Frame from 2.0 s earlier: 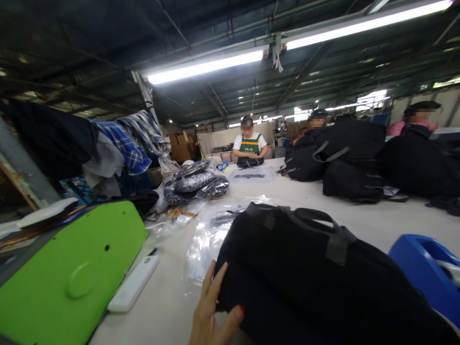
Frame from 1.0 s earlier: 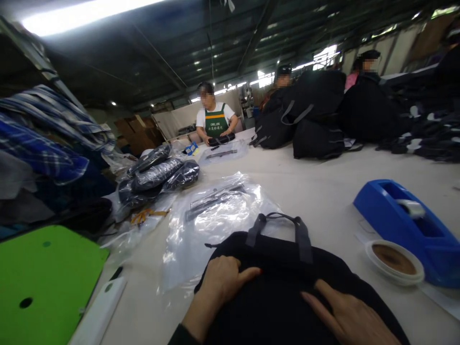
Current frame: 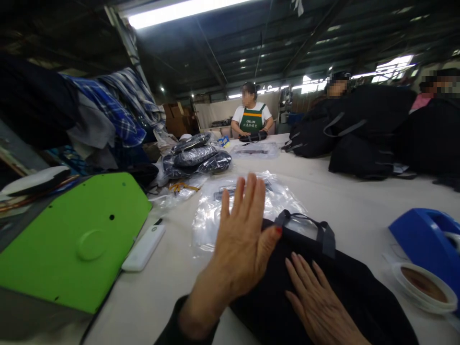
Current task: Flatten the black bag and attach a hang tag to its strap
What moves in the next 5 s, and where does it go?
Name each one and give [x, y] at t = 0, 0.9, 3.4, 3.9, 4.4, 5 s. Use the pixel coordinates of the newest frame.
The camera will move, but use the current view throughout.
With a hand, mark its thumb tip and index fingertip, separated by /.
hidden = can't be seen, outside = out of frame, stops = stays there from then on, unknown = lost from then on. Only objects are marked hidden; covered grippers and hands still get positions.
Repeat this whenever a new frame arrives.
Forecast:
black bag with grey handles: [305, 292] [295, 284] [282, 250] [294, 272] [299, 276] [302, 280]
left hand: [274, 235]/[266, 203] [270, 264]/[261, 240] unknown
right hand: [289, 292]/[284, 262] [346, 289]/[353, 248] [255, 261]/[245, 235] [296, 272]/[286, 251] [307, 278]/[300, 266] [309, 268]/[298, 260]

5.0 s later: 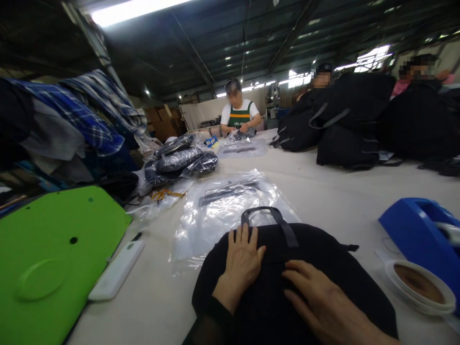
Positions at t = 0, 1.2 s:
black bag with grey handles: [287, 292] [274, 274]
left hand: [262, 246]/[256, 228] [244, 270]/[245, 252]
right hand: [292, 280]/[281, 270] [267, 279]/[258, 261]

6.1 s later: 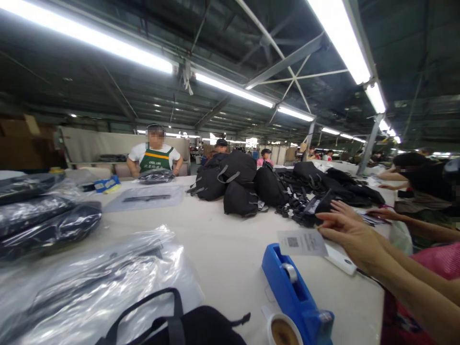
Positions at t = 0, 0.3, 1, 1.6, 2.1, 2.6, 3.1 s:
black bag with grey handles: [183, 335] outside outside stops
white hang tag with QR code: [302, 242] [240, 293] [122, 337] [122, 343] outside outside outside
right hand: [318, 228]/[315, 218] [254, 265]/[251, 248] [157, 306]/[169, 286] [158, 326]/[155, 309] outside unknown

